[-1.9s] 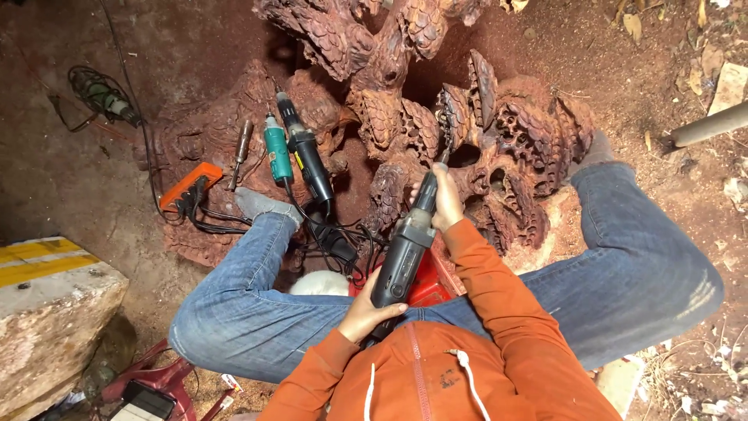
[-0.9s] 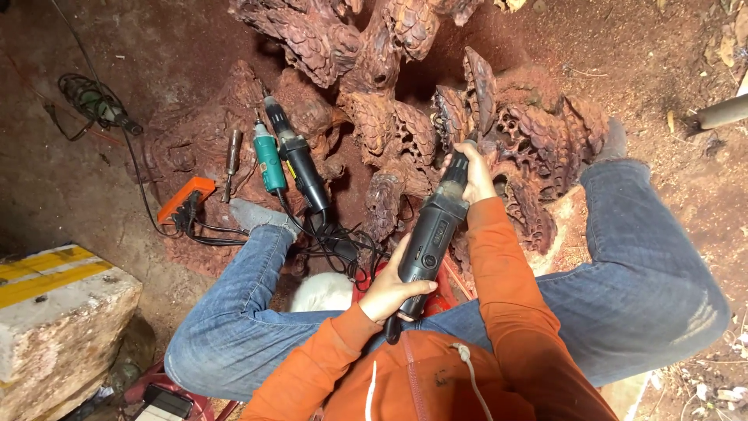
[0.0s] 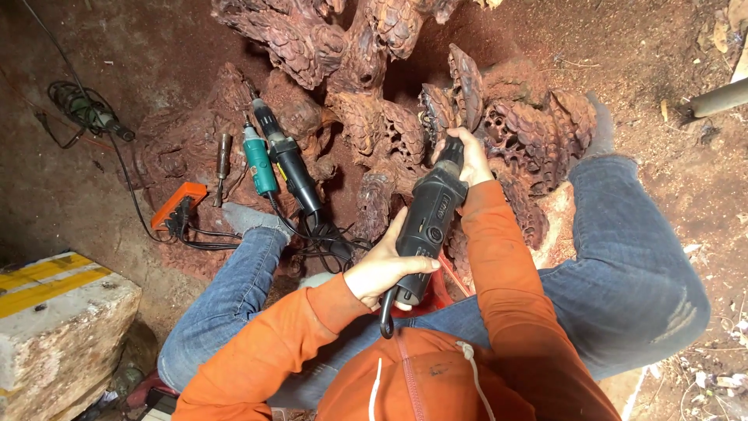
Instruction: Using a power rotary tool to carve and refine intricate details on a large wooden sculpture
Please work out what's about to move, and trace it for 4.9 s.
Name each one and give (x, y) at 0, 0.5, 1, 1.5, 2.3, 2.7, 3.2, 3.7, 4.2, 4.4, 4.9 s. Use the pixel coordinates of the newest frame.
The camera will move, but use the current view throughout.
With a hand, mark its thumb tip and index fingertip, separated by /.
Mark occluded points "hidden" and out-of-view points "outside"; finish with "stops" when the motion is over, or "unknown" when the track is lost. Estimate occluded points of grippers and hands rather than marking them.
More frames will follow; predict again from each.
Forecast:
large black rotary grinder: (430, 214) (432, 213) (429, 212) (410, 245) (415, 250) (415, 250) (413, 253) (412, 252) (410, 239) (406, 227) (405, 190)
left hand: (445, 258)/(410, 206) (453, 256)/(417, 202) (446, 255)/(409, 204) (412, 305)/(388, 252) (426, 302)/(402, 254) (425, 299)/(402, 253) (425, 299)/(401, 253) (426, 298)/(401, 251) (420, 290)/(394, 239) (423, 282)/(395, 229) (427, 241)/(394, 185)
right hand: (448, 130)/(446, 137) (448, 129)/(448, 135) (447, 130)/(447, 136) (432, 156)/(438, 164) (434, 165)/(443, 165) (434, 162)/(440, 165) (431, 167)/(440, 164) (429, 163)/(436, 161) (431, 150)/(435, 154) (430, 140)/(432, 146) (437, 113)/(431, 121)

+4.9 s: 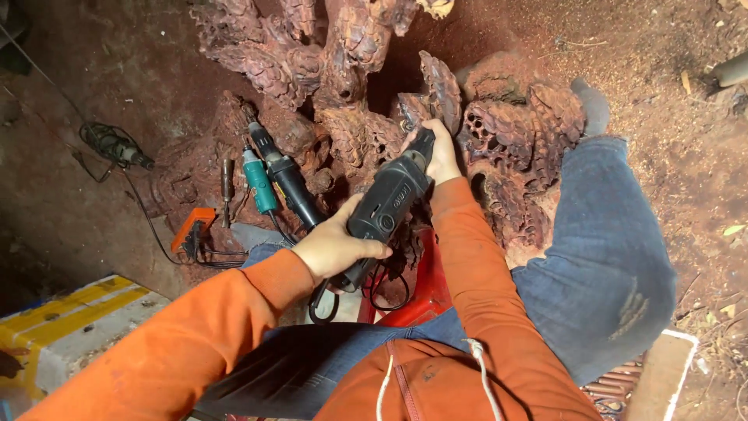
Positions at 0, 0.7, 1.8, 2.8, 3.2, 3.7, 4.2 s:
large black rotary grinder: (389, 201) (409, 178) (398, 181) (379, 226) (415, 247) (427, 242) (427, 249)
left hand: (399, 254)/(372, 198) (421, 240)/(389, 174) (393, 237)/(367, 174) (376, 286)/(353, 219) (423, 300)/(397, 254) (434, 296)/(409, 248) (434, 301)/(410, 253)
right hand: (422, 120)/(418, 128) (433, 115)/(427, 120) (435, 115)/(429, 123) (422, 134)/(415, 140) (424, 151)/(434, 154) (437, 153)/(444, 158) (438, 156)/(446, 159)

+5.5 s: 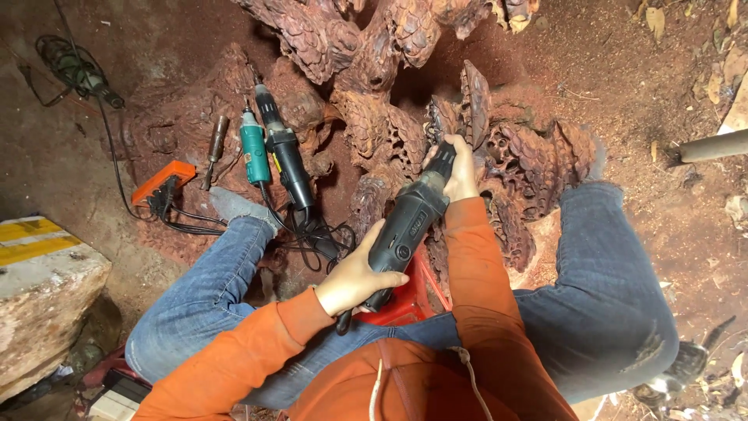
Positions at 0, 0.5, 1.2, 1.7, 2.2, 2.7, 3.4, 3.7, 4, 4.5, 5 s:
large black rotary grinder: (408, 226) (404, 233) (404, 234) (433, 240) (490, 245) (508, 246) (483, 255) (466, 263) (460, 260) (452, 252) (439, 240)
left hand: (419, 278)/(393, 219) (410, 286)/(388, 229) (417, 285)/(395, 228) (447, 302)/(420, 233) (503, 311)/(455, 250) (504, 302)/(477, 248) (476, 318)/(462, 263) (470, 335)/(451, 273) (470, 327)/(443, 268) (456, 319)/(433, 258) (451, 298)/(428, 236)
right hand: (447, 134)/(443, 143) (444, 140)/(439, 149) (443, 141)/(441, 149) (447, 146)/(447, 154) (472, 149)/(473, 156) (479, 155)/(480, 165) (474, 156)/(474, 164) (463, 166)/(467, 170) (452, 171)/(458, 164) (453, 157)/(457, 156) (452, 145)/(458, 150)

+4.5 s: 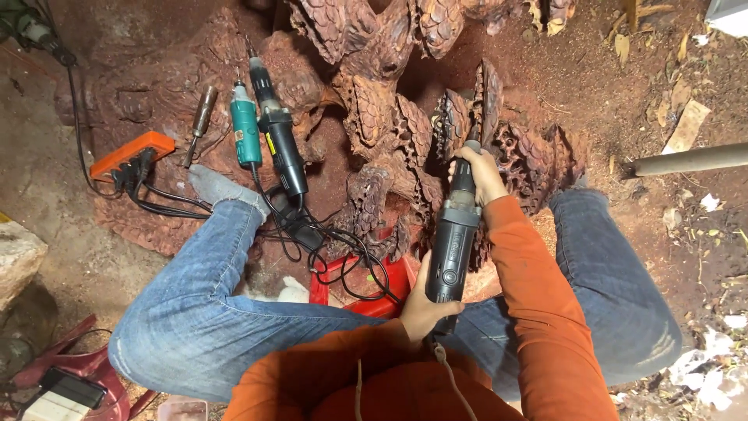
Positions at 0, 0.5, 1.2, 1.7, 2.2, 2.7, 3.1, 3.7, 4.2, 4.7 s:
large black rotary grinder: (452, 244) (441, 232) (434, 223) (430, 219) (422, 221) (433, 219) (433, 197) (429, 185) (451, 190) (407, 190)
left hand: (457, 310)/(435, 249) (457, 288)/(434, 227) (443, 280)/(422, 222) (435, 276)/(417, 217) (421, 278)/(405, 218) (447, 273)/(418, 217) (463, 249)/(432, 180) (477, 233)/(445, 164) (485, 236)/(458, 166) (418, 245)/(409, 174)
right hand: (458, 152)/(460, 151) (457, 139)/(461, 145) (458, 131)/(462, 138) (456, 130)/(459, 138) (457, 131)/(461, 137) (452, 129)/(460, 134) (444, 104)/(442, 110) (441, 93)/(436, 97) (458, 98)/(453, 105) (443, 104)/(438, 108)

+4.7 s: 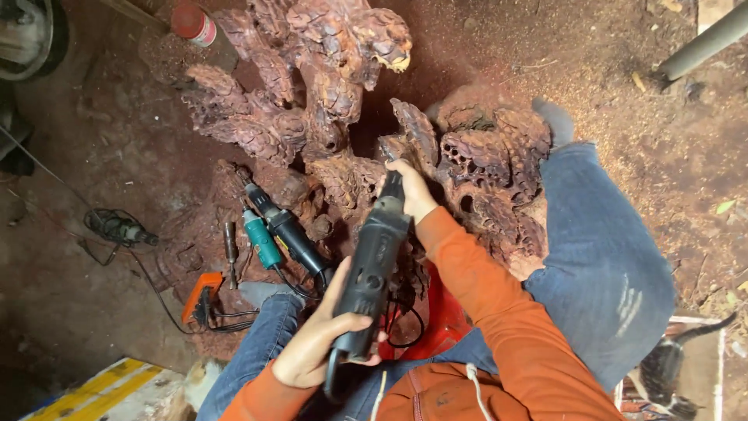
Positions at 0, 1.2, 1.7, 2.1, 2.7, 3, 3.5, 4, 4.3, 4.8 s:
large black rotary grinder: (375, 260) (390, 248) (394, 251) (386, 255) (401, 263) (402, 269) (426, 260) (415, 261) (407, 245) (398, 223)
left hand: (365, 325)/(355, 256) (411, 300)/(378, 233) (413, 305)/(381, 236) (394, 313)/(369, 239) (397, 334)/(378, 271) (410, 329)/(381, 274) (432, 316)/(398, 258) (410, 305)/(384, 250) (407, 293)/(381, 235) (389, 281)/(376, 208)
right hand: (389, 164)/(389, 167) (400, 162)/(395, 169) (402, 158)/(396, 166) (404, 160)/(401, 168) (414, 170)/(413, 172) (407, 175)/(411, 180) (418, 169)/(417, 176) (417, 167)/(411, 175) (417, 160)/(411, 167) (423, 153)/(418, 158)

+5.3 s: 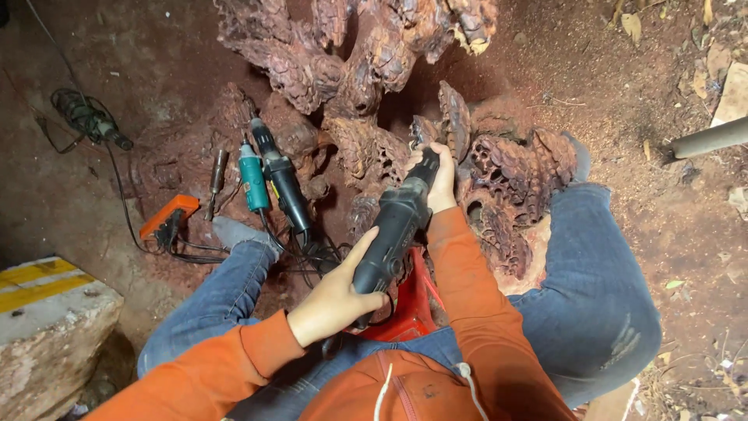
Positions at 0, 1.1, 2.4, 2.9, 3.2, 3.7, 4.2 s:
large black rotary grinder: (393, 232) (406, 251) (415, 257) stops
left hand: (382, 297)/(376, 232) (410, 303)/(391, 248) (424, 313)/(398, 258) (414, 318)/(393, 260) stops
right hand: (431, 143)/(422, 146) (430, 161)/(430, 164) (429, 161)/(432, 164) (430, 162)/(428, 162) (429, 163)/(436, 156) (438, 163)/(439, 163) (435, 166)/(434, 163)

